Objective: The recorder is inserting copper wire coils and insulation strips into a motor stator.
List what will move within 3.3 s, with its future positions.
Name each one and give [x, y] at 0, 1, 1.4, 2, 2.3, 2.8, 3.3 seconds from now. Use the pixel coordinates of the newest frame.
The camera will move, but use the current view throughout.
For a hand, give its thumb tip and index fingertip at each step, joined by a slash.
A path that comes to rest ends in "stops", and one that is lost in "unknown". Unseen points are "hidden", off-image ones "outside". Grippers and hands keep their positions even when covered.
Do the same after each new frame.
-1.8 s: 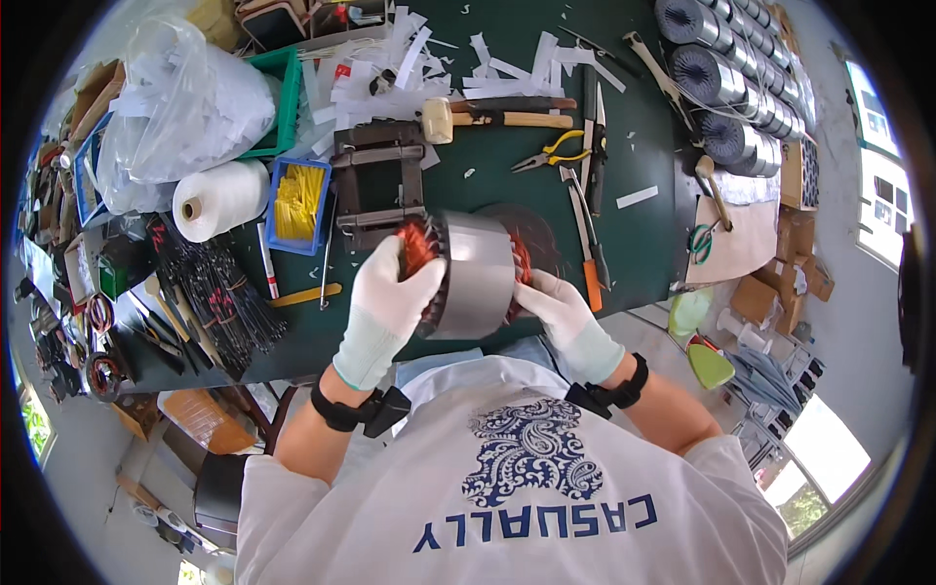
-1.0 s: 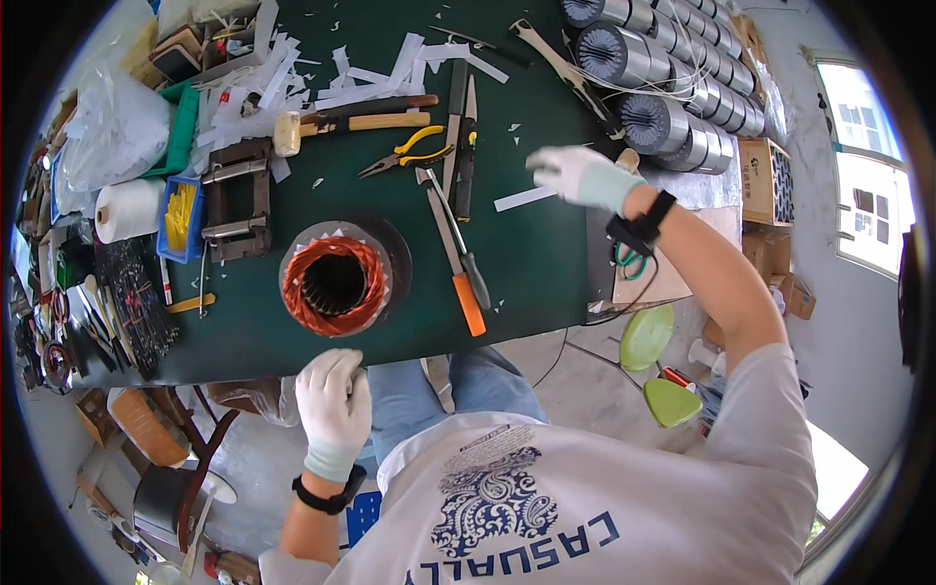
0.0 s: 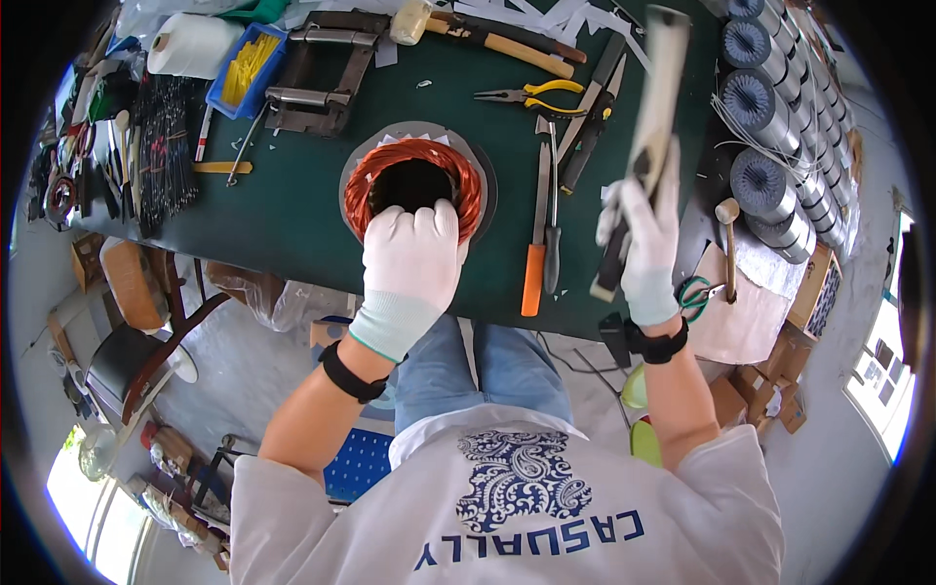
motor stator with copper windings: [412, 187] [405, 185] [412, 182] [420, 189] [427, 202] [427, 193] [419, 212]
flat pale beating stick with black-taped grip: [645, 151] [598, 163] [466, 149] [481, 144] [479, 163] [545, 111] [558, 19]
left hand: [455, 239]/[444, 206] [436, 245]/[432, 212] [458, 230]/[435, 210] [469, 237]/[448, 216] [428, 270]/[419, 244] [496, 224]/[466, 238] [444, 277]/[419, 251]
right hand: [600, 214]/[616, 166] [548, 222]/[589, 164] [545, 213]/[524, 144] [556, 212]/[530, 142] [544, 243]/[531, 165] [597, 253]/[605, 158] [566, 132]/[552, 90]

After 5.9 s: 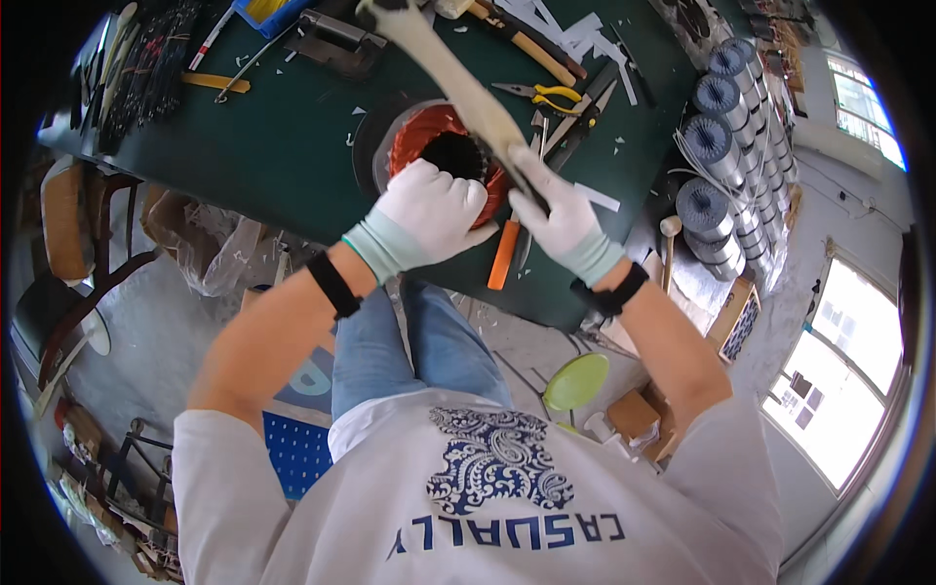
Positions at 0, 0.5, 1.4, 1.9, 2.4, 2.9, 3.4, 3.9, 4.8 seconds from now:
motor stator with copper windings: [443, 161] [405, 152] [408, 137] [411, 136] [413, 138] [410, 136] [438, 138] [427, 152] [442, 152]
flat pale beating stick with black-taped grip: [461, 91] [607, 74] [631, 187] stops
small wooden mallet: [670, 252] [670, 252] [670, 252] [670, 252] [672, 257] [658, 244] [498, 188] [607, 173] [780, 174]
orange-handled flat metal tool: [509, 227] [509, 227] [503, 211] [540, 180] stops
gray-handled metal slot tool: [526, 237] [526, 237] [521, 193] [535, 169] [548, 178] stops
left hand: [483, 225]/[460, 203] [459, 214]/[438, 182] [453, 182]/[435, 145] [441, 186]/[431, 150] [431, 188]/[427, 146] [425, 206]/[433, 158] [365, 144]/[358, 116] [358, 151]/[366, 119] [374, 152]/[374, 115]
right hand: [525, 181]/[522, 130] [562, 161]/[579, 82] [507, 261]/[513, 217] [573, 194]/[567, 166] [652, 232]/[662, 223] [633, 274]/[626, 278] [625, 190]/[621, 182] [690, 153]/[684, 161] [733, 186]/[708, 177]

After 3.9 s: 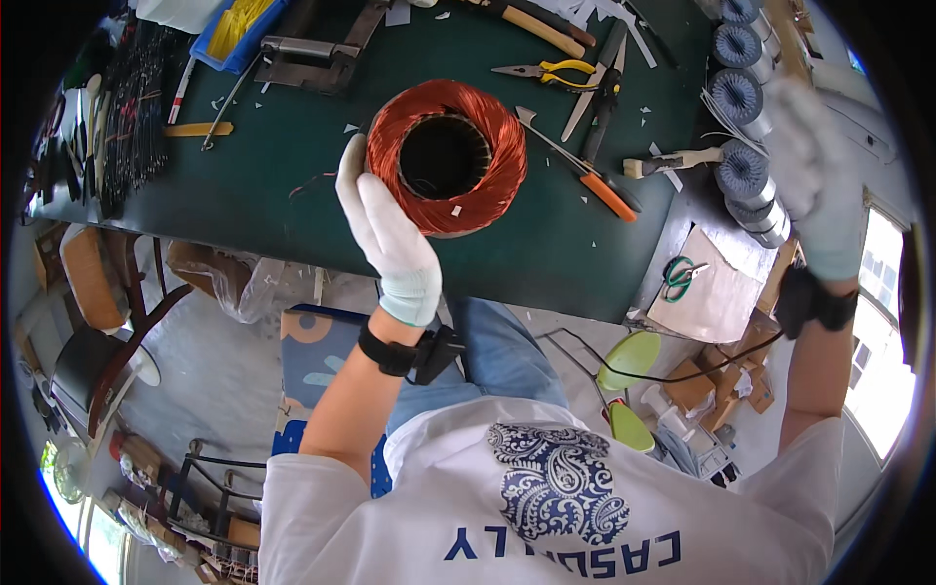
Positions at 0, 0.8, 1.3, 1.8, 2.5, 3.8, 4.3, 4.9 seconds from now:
small wooden mallet: [658, 168] [844, 165] [518, 227] [828, 130] [700, 107] [513, 195] [807, 130] [526, 239]
left hand: [363, 170]/[369, 130] [379, 171]/[375, 125] [361, 168]/[371, 127] [353, 190]/[355, 145] [338, 164]/[351, 122] [335, 148]/[346, 111] [378, 162]/[366, 119] [383, 130]/[388, 90]
right hand: [750, 140]/[744, 149] [798, 180]/[770, 168] [643, 254]/[637, 243] [773, 181]/[750, 182] [674, 218]/[672, 226] [591, 278]/[595, 268] [758, 158]/[738, 175] [593, 295]/[597, 280]

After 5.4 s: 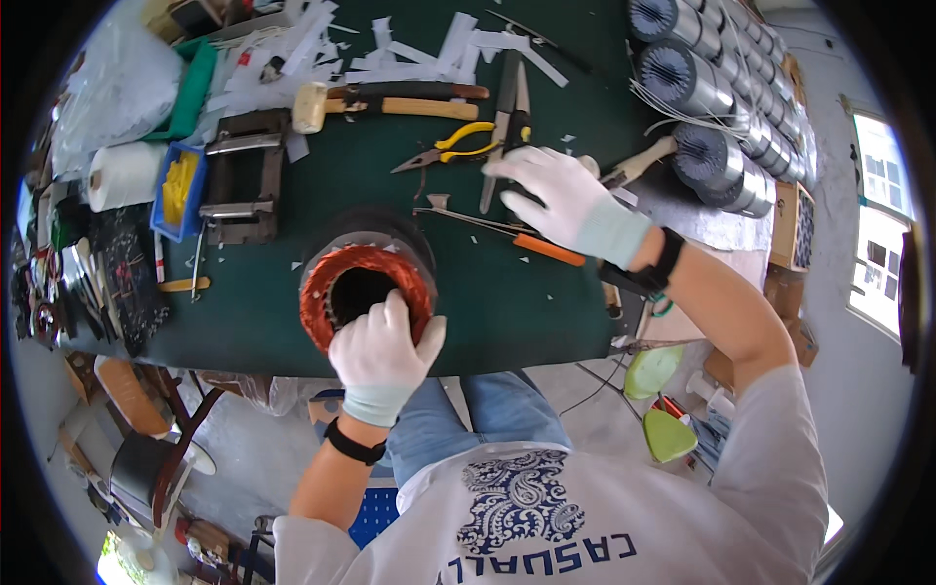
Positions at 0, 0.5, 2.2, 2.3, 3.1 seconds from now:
motor stator with copper windings: [369, 290] [351, 285] [342, 294] [341, 294] [332, 283]
flat pale beating stick with black-taped grip: [632, 167] [608, 173] [406, 242] [487, 171] [377, 234]
left hand: [432, 316]/[398, 298] [396, 331]/[376, 299] [396, 334]/[371, 301] [405, 329]/[376, 296] [389, 322]/[366, 304]
right hand: [510, 201]/[497, 173] [579, 174]/[598, 191] [511, 290]/[495, 238] [526, 257]/[521, 195] [470, 311]/[443, 250]

